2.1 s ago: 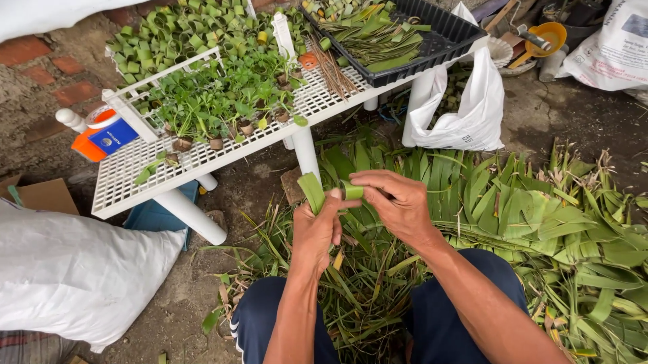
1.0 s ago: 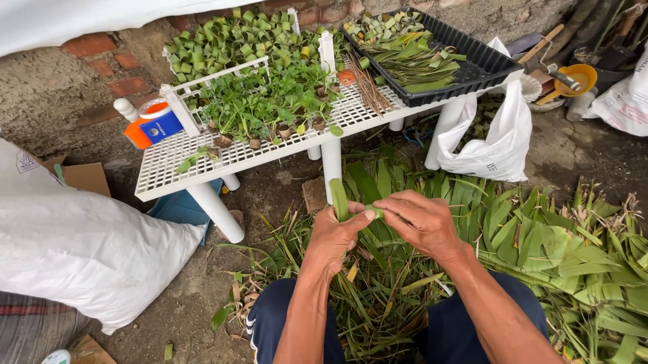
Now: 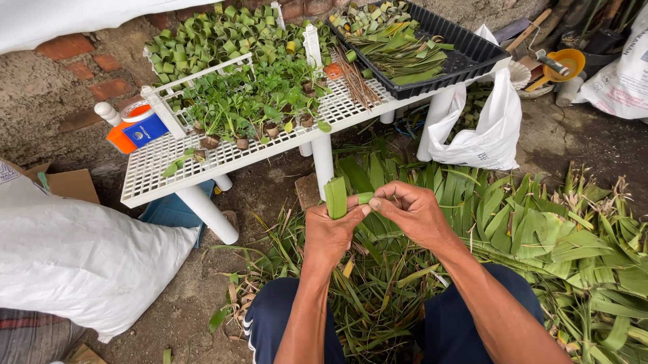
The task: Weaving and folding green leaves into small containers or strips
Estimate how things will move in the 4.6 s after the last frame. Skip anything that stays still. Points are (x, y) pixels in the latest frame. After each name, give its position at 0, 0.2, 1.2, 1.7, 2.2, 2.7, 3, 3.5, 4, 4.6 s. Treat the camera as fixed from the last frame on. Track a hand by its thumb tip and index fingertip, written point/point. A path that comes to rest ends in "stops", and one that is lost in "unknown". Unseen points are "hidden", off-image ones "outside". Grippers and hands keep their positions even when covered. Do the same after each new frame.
bundle of green leaf strips: (336, 198) (329, 197) (315, 199) (321, 191) (329, 193) (345, 201) (339, 205) (322, 205) stops
green leaf strip rolled into a ring: (366, 199) (365, 199) (353, 194) (350, 183) (351, 180) (355, 185) (358, 194) (355, 207) (357, 210) (359, 214)
left hand: (365, 210)/(360, 202) (363, 206)/(360, 197) (351, 199)/(346, 188) (349, 193)/(343, 182) (348, 193)/(348, 181) (351, 194)/(356, 188) (351, 203)/(357, 197) (350, 213)/(350, 208) (351, 215)/(352, 211) (351, 220)/(354, 213)
right hand: (379, 203)/(375, 201) (379, 204)/(374, 202) (381, 192)/(365, 179) (371, 198)/(363, 184) (368, 196)/(358, 183) (370, 202)/(358, 195) (372, 207)/(363, 201) (378, 216)/(366, 210) (378, 216)/(363, 209) (376, 218)/(363, 215)

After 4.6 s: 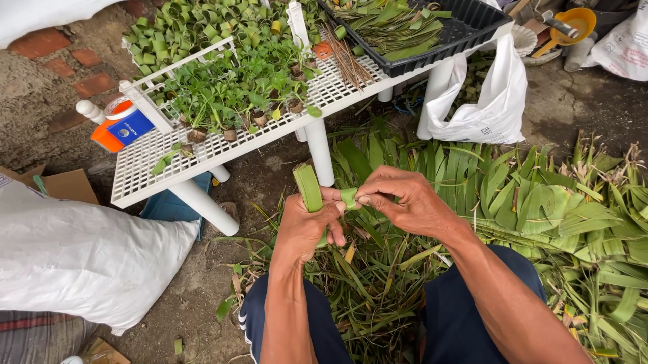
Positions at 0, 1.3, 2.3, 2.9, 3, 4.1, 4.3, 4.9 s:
bundle of green leaf strips: (309, 189) (310, 191) (311, 189) (303, 187) (302, 187) (289, 182) (280, 182) (308, 186)
green leaf strip rolled into a ring: (349, 198) (348, 198) (345, 195) (342, 181) (341, 181) (324, 166) (351, 140) hidden
left hand: (342, 205)/(345, 197) (341, 205)/(344, 198) (340, 202)/(343, 194) (342, 189)/(341, 183) (342, 187)/(337, 183) (330, 180)/(324, 174) (308, 171)/(307, 159) (318, 176)/(319, 161)
right hand: (367, 201)/(353, 199) (364, 200)/(352, 198) (359, 199)/(351, 196) (363, 192)/(352, 187) (361, 189)/(351, 187) (337, 170)/(336, 172) (364, 147)/(361, 150) outside

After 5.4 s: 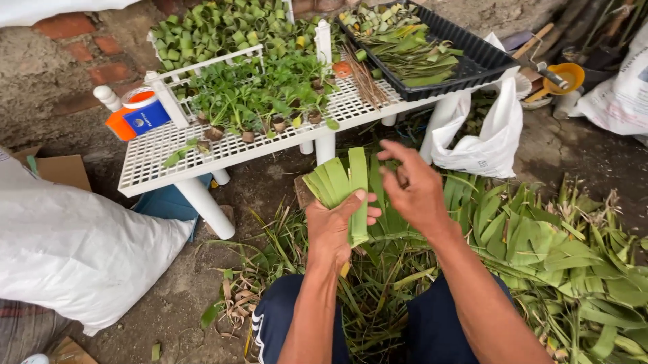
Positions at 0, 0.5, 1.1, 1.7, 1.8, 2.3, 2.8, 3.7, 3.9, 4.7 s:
bundle of green leaf strips: (331, 188) (344, 191) (360, 204) (352, 203) (353, 203) (333, 197) (338, 199) (335, 201) (336, 202) (326, 201)
green leaf strip: (358, 192) (381, 196) (395, 213) (390, 217) (391, 220) (373, 205) (381, 210) (377, 211) (379, 213) (362, 196)
left hand: (363, 193)/(360, 191) (370, 195)/(375, 197) (397, 223)/(389, 222) (389, 223)/(385, 222) (388, 224)/(384, 222) (360, 208)/(351, 184) (357, 202)/(373, 199) (375, 213)/(373, 204) (377, 215)/(376, 203) (358, 202)/(354, 190)
right hand: (386, 169)/(382, 141) (405, 179)/(396, 175) (409, 183)/(405, 172) (406, 187)/(396, 173) (400, 189)/(393, 176) (384, 209)/(381, 199) (390, 209)/(386, 202) (389, 198)/(374, 199) (392, 199)/(377, 200) (389, 208)/(378, 191)

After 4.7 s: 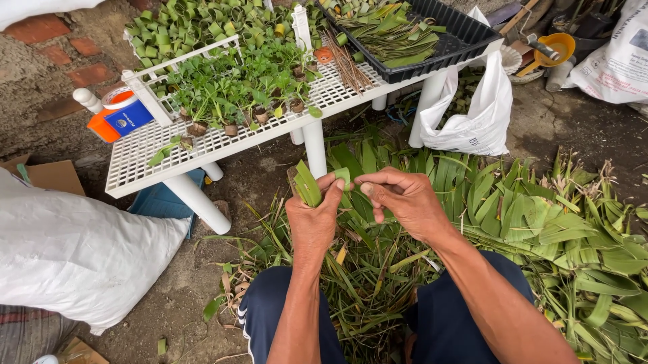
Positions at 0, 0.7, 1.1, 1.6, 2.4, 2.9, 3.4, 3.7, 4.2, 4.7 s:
bundle of green leaf strips: (308, 186) (315, 185) (338, 199) (315, 182) (318, 185) (317, 185) (314, 193) (308, 188) (304, 192) (316, 180)
green leaf strip: (343, 179) (343, 174) (351, 176) (350, 182) (362, 191) (357, 187) (353, 186) (347, 180) (506, 50) hidden
left hand: (340, 185)/(335, 173) (339, 185)/(337, 173) (347, 191)/(351, 178) (346, 188)/(347, 182) (353, 196)/(357, 191) (350, 195)/(354, 188) (347, 191)/(346, 184) (347, 190)/(340, 185) (310, 183)/(304, 167) (329, 178)/(332, 172)
right hand: (370, 189)/(358, 173) (363, 189)/(356, 174) (368, 189)/(359, 180) (368, 189)/(360, 188) (373, 192)/(365, 189) (370, 190)/(362, 186) (374, 188)/(365, 183) (359, 189)/(358, 187) (495, 71)/(485, 80) (334, 79)/(337, 59)

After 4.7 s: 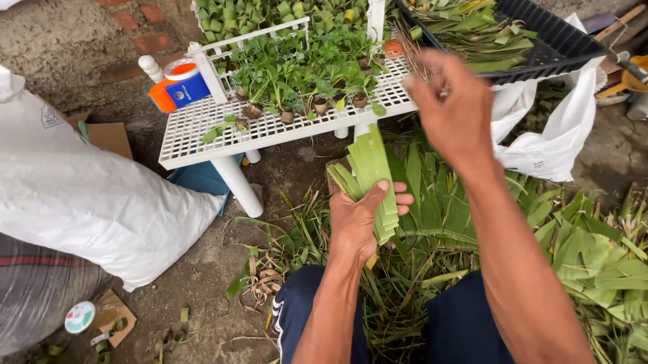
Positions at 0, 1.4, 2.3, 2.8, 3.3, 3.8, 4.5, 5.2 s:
bundle of green leaf strips: (369, 185) (393, 200) (381, 195) (379, 197) (379, 196) (377, 198) (361, 193) (376, 199)
green leaf strip: hidden (420, 202) (420, 212) (418, 213) (416, 215) (427, 205) (409, 207) (412, 209)
left hand: (383, 185)/(387, 178) (418, 210)/(424, 207) (415, 212)/(413, 213) (413, 215)/(410, 218) (409, 216)/(408, 221) (412, 216)/(413, 212) (391, 202)/(392, 189) (406, 206)/(411, 198)
right hand: (408, 80)/(414, 58) (434, 192)/(425, 169) (443, 177)/(433, 165) (438, 177)/(428, 167) (439, 181)/(423, 172) (436, 182)/(429, 176) (415, 205)/(408, 196) (415, 209)/(412, 201)

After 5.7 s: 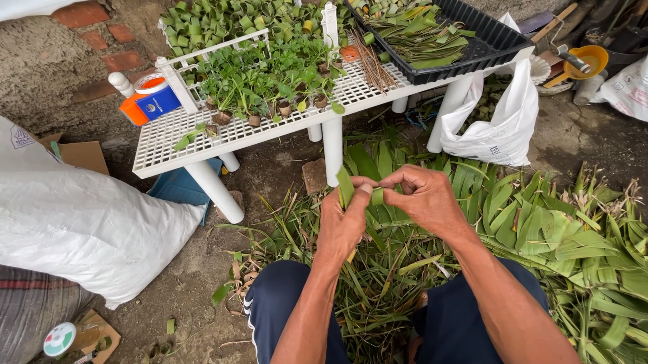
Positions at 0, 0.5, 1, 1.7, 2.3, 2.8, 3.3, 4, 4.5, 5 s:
bundle of green leaf strips: (345, 189) (344, 186) (333, 187) (330, 185) (321, 180) (341, 178) (357, 190) (327, 177) (332, 180) (365, 188)
green leaf strip: (377, 196) (377, 196) (380, 196) (373, 190) (356, 178) (360, 170) (361, 166) (365, 182) (366, 190) (374, 175)
left hand: (367, 193)/(373, 189) (380, 200)/(372, 201) (373, 199)/(371, 193) (371, 192)/(370, 183) (357, 183)/(353, 173) (358, 181)/(356, 170) (357, 180)/(363, 168) (361, 190)/(359, 185) (362, 196)/(361, 192) (360, 183)/(363, 175)
right hand: (382, 195)/(381, 190) (383, 196)/(383, 193) (396, 188)/(382, 184) (392, 185)/(374, 174) (387, 186)/(372, 168) (378, 185)/(370, 173) (376, 178)/(365, 172) (381, 183)/(370, 179) (378, 189)/(369, 189) (378, 183)/(373, 176)

